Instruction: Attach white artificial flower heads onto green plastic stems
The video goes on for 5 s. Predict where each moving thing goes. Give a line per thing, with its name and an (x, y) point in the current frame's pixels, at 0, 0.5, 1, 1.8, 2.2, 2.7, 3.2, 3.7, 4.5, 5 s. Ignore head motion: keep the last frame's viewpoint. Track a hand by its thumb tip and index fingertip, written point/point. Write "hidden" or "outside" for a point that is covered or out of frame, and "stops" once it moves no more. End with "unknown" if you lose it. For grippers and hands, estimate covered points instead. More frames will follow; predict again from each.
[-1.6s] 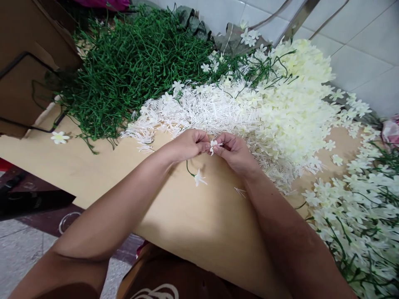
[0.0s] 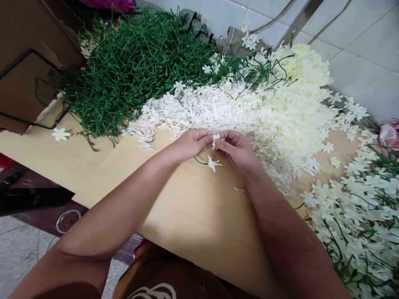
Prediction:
white flower head: (216, 140) (215, 141) (214, 143) (213, 144) (214, 144) (218, 139) (215, 141) (215, 141) (222, 148) hidden
left hand: (214, 138)/(208, 146) (213, 135)/(206, 145) (212, 136)/(206, 146) (212, 138)/(206, 147) (211, 140)/(205, 148) (212, 135)/(209, 147) (214, 135)/(205, 147) (218, 135)/(204, 147) (218, 132)/(210, 150) (219, 140)/(213, 152)
right hand: (214, 142)/(219, 141) (211, 141)/(216, 142) (211, 145)/(217, 142) (210, 145)/(220, 144) (212, 146)/(220, 145) (215, 139)/(222, 139) (213, 142)/(219, 142) (213, 142)/(219, 143) (225, 150)/(230, 148) (328, 97)/(338, 97)

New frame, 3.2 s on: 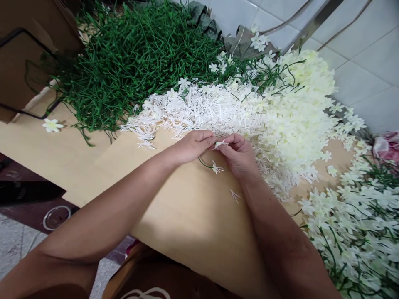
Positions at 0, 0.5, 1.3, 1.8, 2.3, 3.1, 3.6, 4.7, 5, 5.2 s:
white flower head: (219, 144) (219, 144) (227, 151) hidden hidden hidden hidden hidden hidden hidden
white plastic stamen: (234, 195) (234, 195) (234, 195) (234, 195) (234, 195) (234, 195) (230, 141) (220, 132) stops
left hand: (219, 138)/(209, 149) (223, 138)/(208, 149) (224, 135)/(214, 152) (224, 143)/(216, 155) (222, 142)/(217, 151) (214, 129)/(208, 127) (220, 129)/(211, 128) (219, 129)/(209, 131) (221, 129)/(209, 131) (224, 129)/(212, 131)
right hand: (217, 144)/(223, 145) (218, 145)/(223, 145) (230, 155)/(235, 152) (342, 108)/(352, 109) (272, 101)/(269, 99) (224, 174)/(239, 171) (228, 142)/(228, 148) (217, 131)/(217, 133) (215, 135)/(213, 136) (215, 134)/(217, 135)

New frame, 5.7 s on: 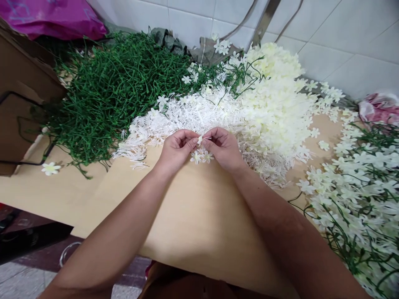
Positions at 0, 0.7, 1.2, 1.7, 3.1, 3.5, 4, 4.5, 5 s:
white flower head: (200, 140) (200, 139) (224, 129) (201, 149) (199, 149) stops
green plastic stem: hidden hidden hidden (202, 87) (185, 166) (186, 166) (185, 167) stops
left hand: (206, 140)/(197, 138) (200, 144)/(195, 154) (210, 96)/(205, 98) (198, 92)/(201, 86) (199, 146)/(192, 152) (197, 148)/(193, 153) (197, 149)/(193, 153) (199, 149)/(191, 153) (202, 145)/(196, 151)
right hand: (200, 141)/(205, 140) (199, 140)/(205, 139) (220, 126)/(223, 129) (195, 156)/(200, 153) (197, 149)/(204, 146) (193, 152)/(202, 148) (193, 153)/(200, 150) (193, 154)/(200, 150) (198, 150)/(203, 148)

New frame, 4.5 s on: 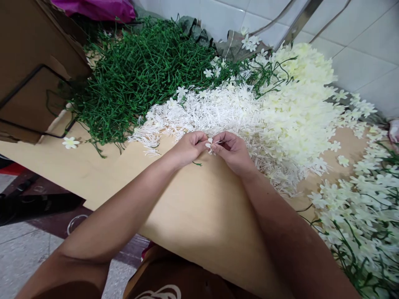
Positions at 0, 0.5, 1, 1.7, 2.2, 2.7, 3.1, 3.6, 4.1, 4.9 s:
white flower head: (210, 145) (210, 146) (210, 149) (211, 147) (213, 146) (214, 142) (221, 136) (218, 192) (230, 187) (230, 177)
green plastic stem: (196, 159) (194, 161) (195, 164) (194, 162) (196, 163) (191, 162) (198, 132) (202, 179) (204, 178) (203, 173)
left hand: (213, 144)/(204, 147) (217, 141)/(209, 145) (210, 145)/(207, 148) (220, 141)/(207, 152) (215, 141)/(206, 152) (217, 137)/(208, 148) (202, 122)/(201, 130) (214, 164)/(211, 179) (223, 157)/(214, 166) (209, 140)/(209, 133)
right hand: (207, 148)/(213, 145) (213, 144)/(217, 143) (207, 150)/(215, 147) (214, 144)/(218, 145) (212, 147)/(218, 146) (214, 143)/(221, 142) (226, 133)/(228, 136) (214, 144)/(208, 146) (181, 106)/(182, 108) (219, 110)/(221, 102)

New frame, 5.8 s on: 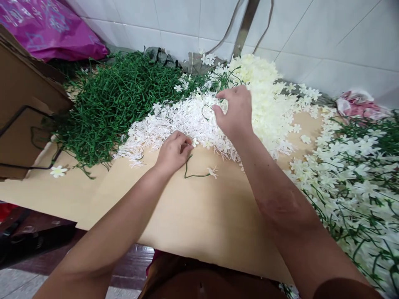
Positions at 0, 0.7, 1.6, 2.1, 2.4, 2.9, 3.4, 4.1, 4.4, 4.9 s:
white flower head: (195, 142) (195, 142) (190, 139) (189, 139) (187, 138) (187, 139) (186, 140) (187, 139) (187, 140) (188, 133)
left hand: (190, 146)/(191, 145) (197, 143)/(197, 145) (189, 142)/(188, 138) (190, 142)/(189, 135) (190, 141)/(187, 134) (189, 141)/(187, 134) (188, 141)/(188, 135) (189, 142)/(189, 134) (191, 141)/(189, 134) (195, 138)/(187, 133)
right hand: (210, 109)/(210, 100) (213, 120)/(214, 123) (195, 134)/(191, 135) (195, 135)/(191, 138) (194, 137)/(191, 139) (194, 139)/(190, 141) (191, 140)/(190, 141) (191, 139)/(193, 140) (191, 141)/(191, 143) (191, 133)/(196, 136)

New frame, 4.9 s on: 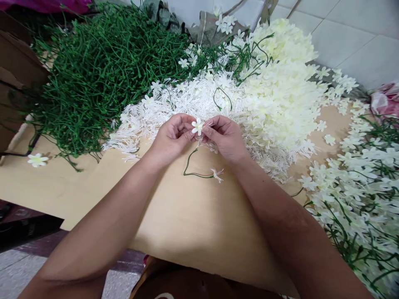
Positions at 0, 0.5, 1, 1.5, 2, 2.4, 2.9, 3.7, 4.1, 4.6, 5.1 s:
white flower head: (198, 126) (196, 130) (196, 131) (197, 129) (195, 131) (196, 132) (196, 132) (199, 132) (195, 134) (191, 133) (195, 127)
left hand: (205, 132)/(195, 124) (205, 130)/(194, 129) (206, 130)/(194, 129) (203, 129)/(192, 132) (189, 130)/(189, 133) (190, 131)/(190, 135) (190, 131)/(190, 135) (198, 133)/(195, 133) (193, 129)/(188, 132) (178, 119)/(171, 123) (194, 123)/(189, 123)
right hand: (201, 127)/(206, 129) (196, 127)/(202, 130) (199, 130)/(201, 134) (196, 130)/(204, 128) (194, 131)/(199, 134) (195, 130)/(199, 135) (197, 128)/(199, 136) (200, 134)/(204, 137) (203, 133)/(205, 141) (205, 133)/(208, 142) (200, 129)/(205, 135)

